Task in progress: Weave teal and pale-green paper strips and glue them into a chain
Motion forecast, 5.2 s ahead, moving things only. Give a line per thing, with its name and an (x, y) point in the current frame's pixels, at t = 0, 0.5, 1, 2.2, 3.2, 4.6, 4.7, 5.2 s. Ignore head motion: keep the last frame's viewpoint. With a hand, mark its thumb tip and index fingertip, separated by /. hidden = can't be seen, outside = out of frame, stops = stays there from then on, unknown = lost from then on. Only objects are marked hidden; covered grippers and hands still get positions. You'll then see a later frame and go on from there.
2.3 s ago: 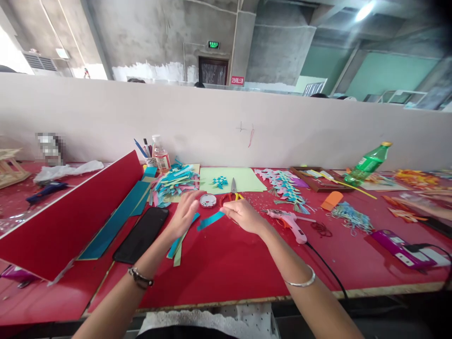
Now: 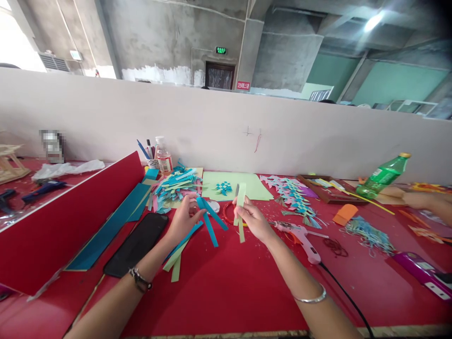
folded teal paper strip: (206, 211) (202, 221) (205, 217) (211, 221) (214, 218) (220, 224) (220, 224) (221, 217)
folded pale-green paper strip: (241, 209) (240, 213) (240, 216) (245, 229) (232, 222) (238, 211) (238, 212) (237, 221)
left hand: (206, 212)/(202, 203) (200, 217)/(202, 217) (210, 236)/(211, 237) (211, 231)/(215, 230) (207, 221)/(210, 222) (209, 228)/(216, 227) (208, 228)/(215, 227) (208, 222)/(213, 221)
right hand: (238, 207)/(237, 219) (237, 214)/(234, 224) (241, 214)/(234, 220) (243, 222)/(240, 238) (232, 225)/(230, 207) (234, 221)/(231, 205) (235, 221)/(230, 210) (237, 218)/(233, 229)

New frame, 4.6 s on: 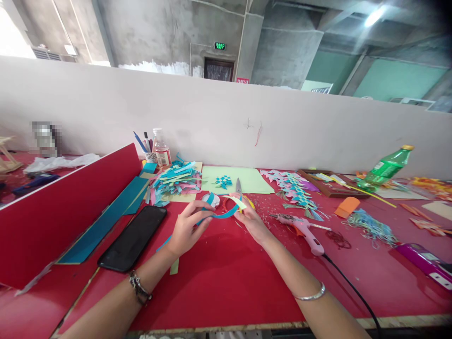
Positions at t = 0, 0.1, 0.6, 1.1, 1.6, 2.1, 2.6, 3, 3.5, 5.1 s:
folded teal paper strip: (220, 215) (220, 215) (221, 207) (222, 208) (225, 206) (229, 209) (231, 215) (228, 212) (231, 215) (236, 215)
folded pale-green paper strip: (239, 202) (239, 203) (238, 211) (239, 216) (231, 231) (229, 241) (231, 251) (231, 250) (233, 254) (230, 253)
left hand: (208, 218)/(216, 218) (208, 218)/(215, 218) (207, 213)/(212, 212) (211, 212)/(213, 221) (212, 213)/(213, 213) (215, 215)/(214, 218) (219, 220)/(220, 223) (218, 219)/(217, 222) (221, 223)/(222, 227) (220, 222)/(217, 225)
right hand: (235, 212)/(231, 196) (235, 211)/(231, 202) (238, 208)/(233, 220) (234, 208)/(228, 225) (220, 220)/(217, 239) (222, 217)/(216, 220) (226, 215)/(220, 207) (228, 211)/(229, 198) (224, 219)/(222, 212) (240, 203)/(225, 200)

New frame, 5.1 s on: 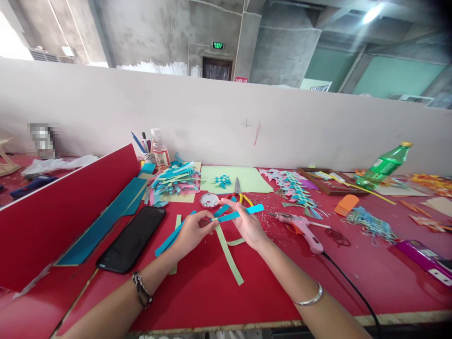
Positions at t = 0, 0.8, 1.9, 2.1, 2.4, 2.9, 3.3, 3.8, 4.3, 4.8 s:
folded pale-green paper strip: (228, 252) (224, 252) (222, 251) (221, 250) (219, 245) (221, 247) (220, 254) (222, 262) (233, 260) (230, 257)
left hand: (219, 221)/(215, 225) (217, 218)/(213, 212) (218, 221)/(215, 212) (217, 220)/(213, 208) (215, 216)/(209, 202) (217, 218)/(213, 203) (217, 218)/(214, 230) (219, 222)/(214, 236) (220, 223)/(216, 238) (218, 220)/(215, 231)
right hand: (239, 203)/(224, 200) (241, 201)/(228, 200) (228, 213)/(228, 218) (228, 211)/(228, 218) (228, 209)/(228, 217) (230, 209)/(229, 215) (225, 213)/(223, 213) stops

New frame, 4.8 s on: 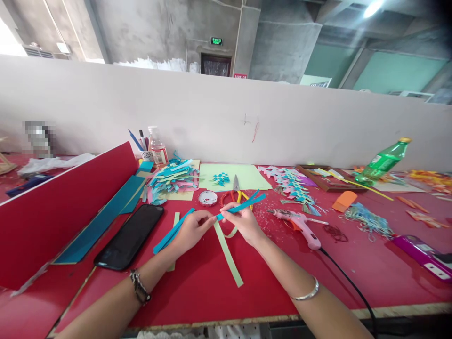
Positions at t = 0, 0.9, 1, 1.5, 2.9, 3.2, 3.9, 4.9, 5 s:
folded teal paper strip: (238, 208) (238, 210) (238, 210) (233, 203) (181, 183) (184, 180) (206, 187) (221, 200) (221, 200)
folded pale-green paper strip: (228, 253) (221, 258) (224, 257) (219, 248) (197, 207) (199, 206) (206, 225) (210, 234) (210, 234)
folded pale-green paper strip: (170, 246) (170, 246) (170, 246) (170, 246) (170, 246) (170, 246) (223, 190) (254, 191) (257, 185)
left hand: (216, 217)/(212, 229) (215, 218)/(210, 233) (214, 217)/(208, 234) (209, 211)/(206, 227) (175, 191)/(178, 207) (176, 192)/(179, 208) (192, 202)/(190, 218) (202, 210)/(201, 217) (202, 211)/(202, 217)
right hand: (223, 213)/(222, 212) (221, 214)/(220, 212) (222, 213)/(221, 212) (222, 213)/(219, 207) (174, 219)/(175, 218) (176, 216)/(176, 218) (238, 182)/(239, 181) (279, 174)/(275, 171) (287, 166)/(282, 160)

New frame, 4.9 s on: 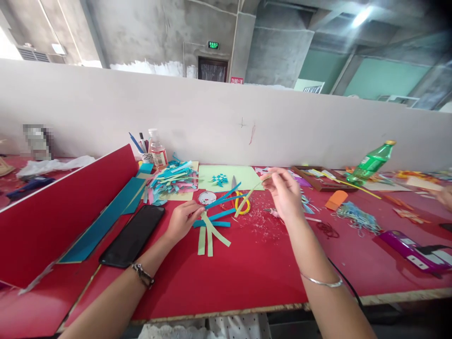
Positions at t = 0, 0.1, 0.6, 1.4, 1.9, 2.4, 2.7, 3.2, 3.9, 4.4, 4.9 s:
folded pale-green paper strip: (252, 190) (254, 184) (254, 167) (247, 164) (246, 168) (247, 168) (247, 170) (247, 168) (261, 180) (235, 175) (246, 183)
right hand: (274, 175)/(271, 172) (282, 167)/(277, 161) (277, 151)/(273, 140) (254, 150)/(248, 145) (252, 155)/(246, 151) (252, 156)/(246, 154) (250, 159)/(245, 155) (253, 156)/(253, 150) (256, 163)/(247, 159) (245, 164)/(237, 164) (247, 164)/(237, 164)

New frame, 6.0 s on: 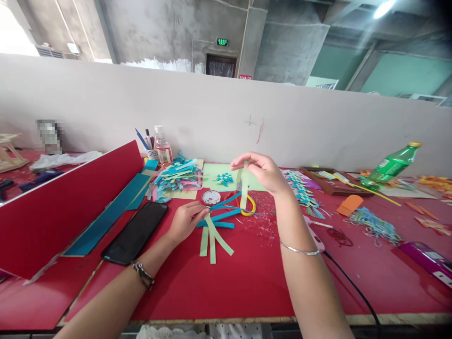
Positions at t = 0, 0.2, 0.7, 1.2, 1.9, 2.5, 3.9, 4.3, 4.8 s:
folded teal paper strip: (224, 203) (221, 203) (219, 204) (219, 205) (227, 194) (257, 221) (226, 233) (225, 238) (234, 234)
folded pale-green paper strip: (214, 237) (214, 237) (214, 234) (215, 233) (215, 230) (234, 274) (224, 295) (225, 304) (232, 299)
folded pale-green paper strip: (245, 184) (230, 187) (215, 204) (215, 204) (214, 223) (240, 278) (234, 301) (236, 305) (237, 303)
left hand: (208, 211)/(207, 217) (207, 211)/(207, 217) (205, 208)/(204, 214) (206, 209)/(206, 214) (207, 204)/(205, 210) (224, 232)/(214, 249) (206, 242)/(203, 270) (207, 253)/(202, 278) (210, 260)/(204, 276)
right hand: (245, 165)/(236, 166) (229, 176)/(217, 180) (220, 195)/(200, 193) (216, 192)/(206, 190) (245, 167)/(230, 162) (234, 241)/(222, 227) (219, 261)/(210, 258) (218, 257)/(212, 256) (217, 256)/(218, 266)

